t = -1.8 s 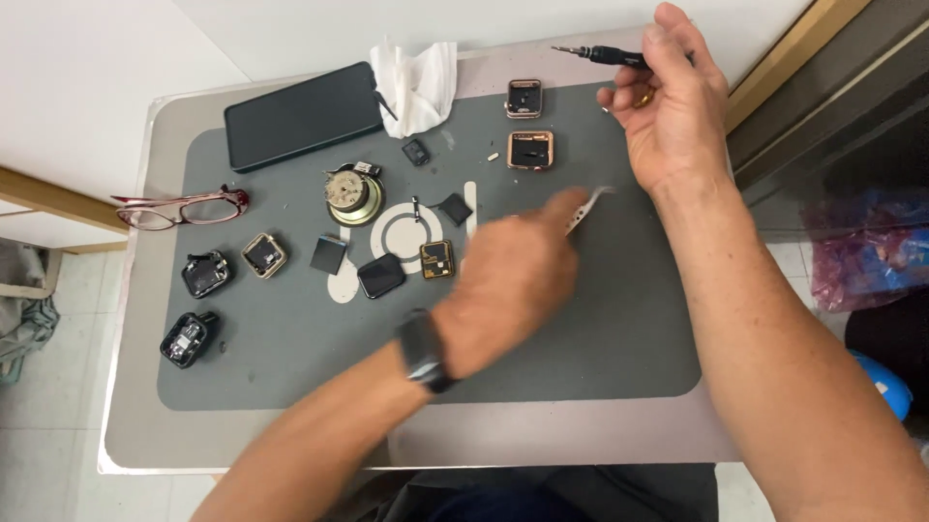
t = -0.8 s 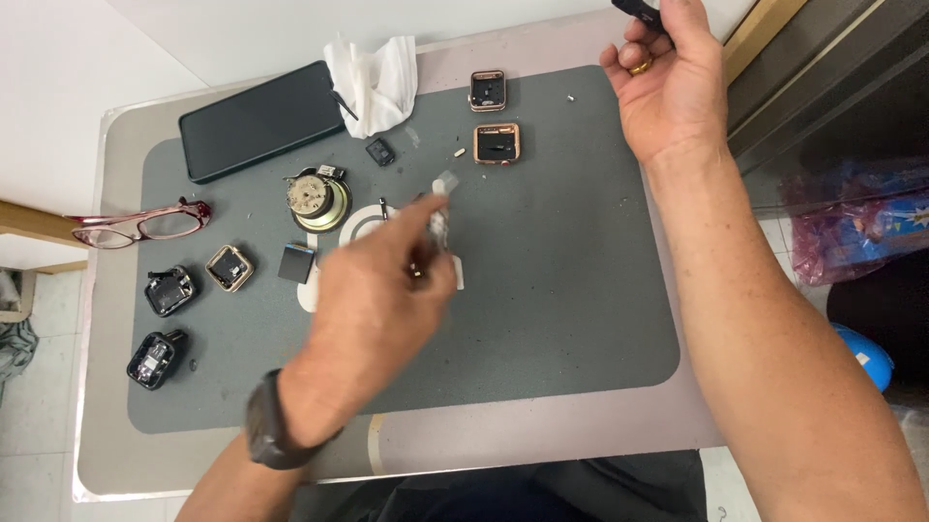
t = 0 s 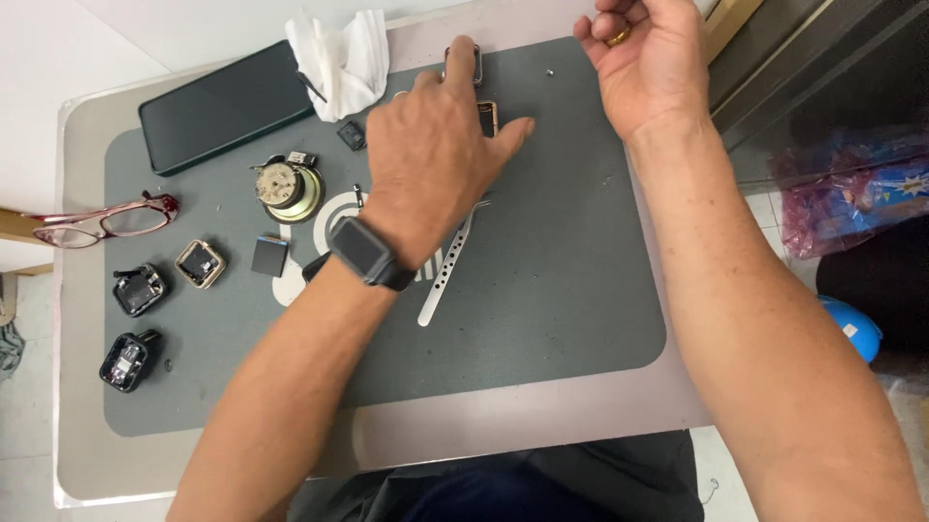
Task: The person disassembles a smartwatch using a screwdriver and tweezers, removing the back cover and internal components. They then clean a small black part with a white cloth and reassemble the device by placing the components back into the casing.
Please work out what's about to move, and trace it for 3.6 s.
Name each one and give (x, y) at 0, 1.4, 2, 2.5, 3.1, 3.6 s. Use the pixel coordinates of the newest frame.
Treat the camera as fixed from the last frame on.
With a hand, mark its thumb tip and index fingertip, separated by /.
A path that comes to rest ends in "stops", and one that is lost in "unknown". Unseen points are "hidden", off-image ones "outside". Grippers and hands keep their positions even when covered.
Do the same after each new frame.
rose gold smartwatch casing: (486, 119) (454, 181) (429, 295) (393, 338) (408, 312) (419, 317)
left hand: (527, 125)/(459, 56) (472, 203)/(451, 134) (438, 313)/(434, 258) (411, 365)/(396, 323) (400, 345)/(386, 351) (417, 338)/(414, 314)

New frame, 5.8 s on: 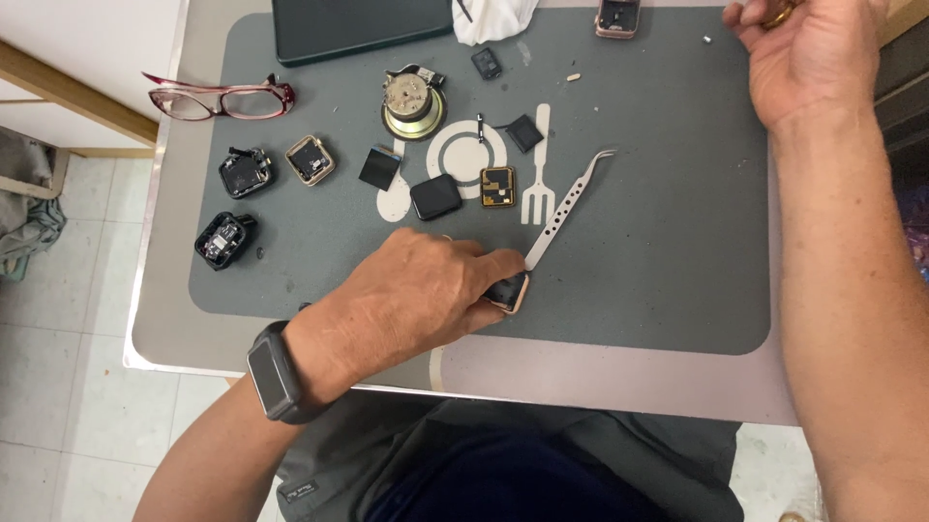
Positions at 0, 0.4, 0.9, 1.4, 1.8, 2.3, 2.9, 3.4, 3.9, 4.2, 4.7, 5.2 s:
black precision screwdriver: hidden hidden hidden (625, 59) (586, 94) (578, 111) stops
small flat black watch part: hidden hidden (419, 255) (380, 257) (376, 259) (419, 288) (414, 282) (412, 277) (410, 279) (416, 271) stops
left hand: (501, 301)/(509, 268) (500, 305)/(481, 285) (416, 264)/(427, 265) (387, 280)/(399, 240) (378, 282)/(400, 270) (390, 303)/(393, 282) (406, 300)/(419, 308) (408, 292)/(416, 284) (408, 296)/(409, 276) (405, 295)/(405, 266) (401, 301)/(399, 266) (400, 298)/(397, 261)
right hand: outside outside outside (640, 35)/(647, 28) (618, 90)/(615, 70) (446, 297)/(429, 278) (443, 286)/(439, 294) (443, 287)/(443, 306) (430, 289)/(419, 268) (418, 289)/(414, 255) (412, 288)/(408, 256) (408, 284)/(410, 254)

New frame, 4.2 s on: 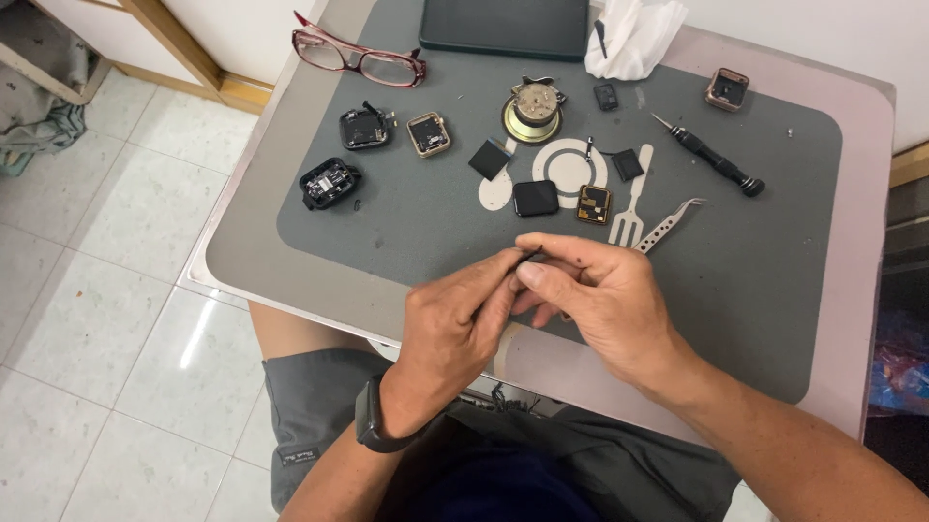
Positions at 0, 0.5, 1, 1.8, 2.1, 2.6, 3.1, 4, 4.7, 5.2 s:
small flat black watch part: (528, 257) (530, 253) (528, 250) (514, 241) (510, 237) (504, 238) (505, 237) (479, 230) (508, 243) (496, 254)
left hand: (517, 274)/(525, 249) (512, 279)/(519, 247) (510, 277)/(518, 242) (500, 270)/(515, 231) (500, 269)/(511, 229) (488, 264)/(497, 225) (491, 269)/(501, 228) (465, 254)/(474, 216) (500, 272)/(506, 225) (476, 262)/(493, 246)
right hand: (527, 273)/(517, 244) (523, 271)/(514, 243) (522, 265)/(515, 241) (518, 257)/(512, 225) (501, 246)/(502, 219) (506, 247)/(500, 219) (497, 248)/(497, 217) (492, 259)/(496, 226) (508, 257)/(502, 253) (505, 266)/(498, 268)

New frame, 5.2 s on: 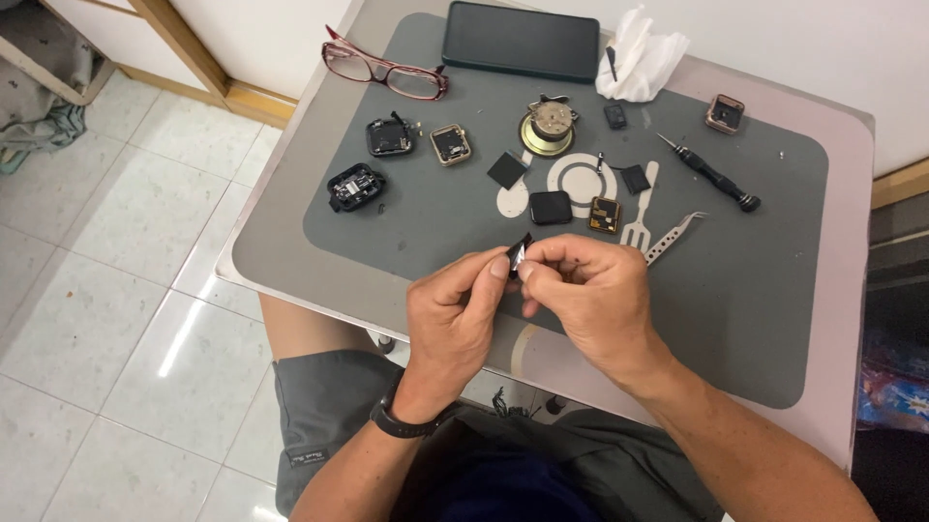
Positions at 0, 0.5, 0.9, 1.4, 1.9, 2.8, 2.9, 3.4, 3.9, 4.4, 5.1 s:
rose gold smartwatch casing: hidden hidden hidden hidden hidden (586, 296) (586, 296) (586, 296) (586, 296) (583, 288) (594, 224)
small flat black watch part: (517, 255) (496, 252) (483, 248) (504, 248) (495, 256) (515, 243) (528, 250) (542, 267) (547, 270) stops
thin silvery-white film: (520, 258) (519, 260) (516, 254) (529, 245) (528, 262) (863, 142) (830, 155) (845, 142) (824, 156) (729, 185) (623, 225)
left hand: (498, 263)/(514, 247) (480, 248)/(498, 241) (470, 244)/(489, 238) (494, 258)/(496, 240) (476, 245)/(495, 245) (465, 256)/(468, 251) (470, 259)/(473, 253) (486, 272)/(488, 264) (503, 266)/(506, 242) (581, 316)/(592, 275) (577, 215)/(594, 220)
right hand: (524, 267)/(518, 269) (529, 273)/(525, 273) (536, 263)/(528, 263) (527, 256)/(530, 255) (543, 265)/(530, 271) (865, 154)/(870, 147) (840, 160)/(839, 151) (851, 145)/(843, 134) (833, 162)/(822, 143) (750, 190)/(736, 180) (638, 231)/(618, 229)

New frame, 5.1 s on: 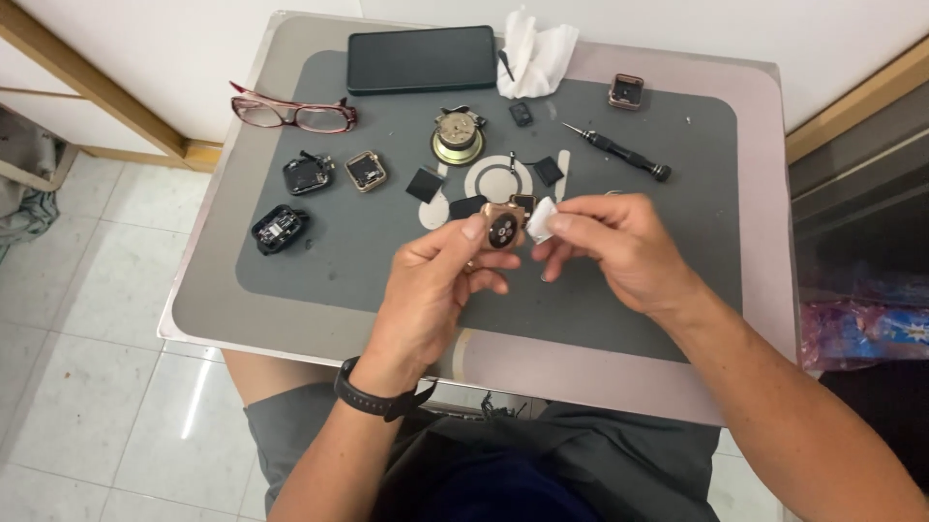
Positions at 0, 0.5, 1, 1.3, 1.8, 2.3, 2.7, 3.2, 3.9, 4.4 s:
rose gold smartwatch casing: (502, 228) (530, 242) (533, 244) (539, 247) (496, 239) (526, 246) (530, 249) (526, 246) (510, 243) (514, 255)
thin silvery-white film: (541, 220) (552, 235) (564, 251) (571, 262) (540, 227) hidden hidden hidden hidden hidden
left hand: (482, 222)/(505, 222) (541, 266)/(525, 200) (539, 270)/(532, 206) (538, 269)/(533, 210) (514, 263)/(472, 202) (541, 275)/(512, 204) (543, 281)/(522, 216) (536, 268)/(516, 217) (495, 252)/(500, 220) (496, 258)/(503, 225)
right hand: (555, 225)/(540, 225) (534, 240)/(513, 230) (556, 242)/(522, 229) (575, 260)/(532, 227) (554, 231)/(528, 201) (540, 246)/(529, 228) (546, 250)/(527, 230) (549, 251)/(513, 228) (566, 235)/(537, 214) (556, 244)/(548, 258)

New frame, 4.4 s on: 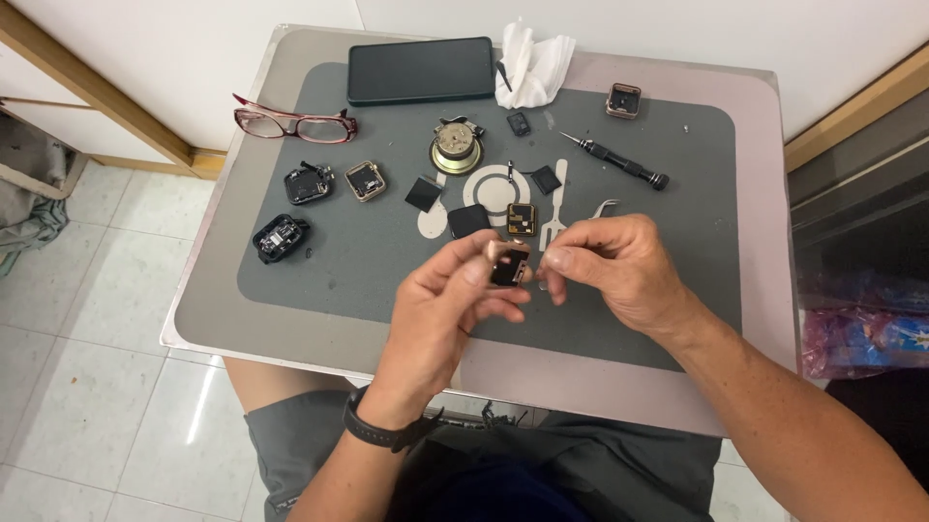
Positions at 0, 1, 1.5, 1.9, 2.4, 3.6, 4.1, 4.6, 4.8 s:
rose gold smartwatch casing: (507, 265) (500, 287) (491, 298) (498, 304) (506, 310) stops
small flat black watch part: (438, 291) (438, 291) (422, 301) (425, 299) (432, 291) (509, 287) (510, 278) (517, 273) (511, 277)
left hand: (489, 268)/(498, 234) (433, 320)/(407, 268) (445, 314)/(430, 282) (435, 323)/(424, 285) (430, 304)/(415, 322) (490, 297)/(507, 305) (489, 292)/(495, 286) (481, 295)/(483, 261) (501, 300)/(493, 253)
right hand: (550, 254)/(542, 268) (529, 293)/(512, 282) (531, 292)/(517, 294) (541, 297)/(521, 300) (547, 281)/(540, 292) (535, 290)/(521, 299) (539, 283)/(518, 286) (534, 283)/(532, 313) (530, 287)/(529, 318)

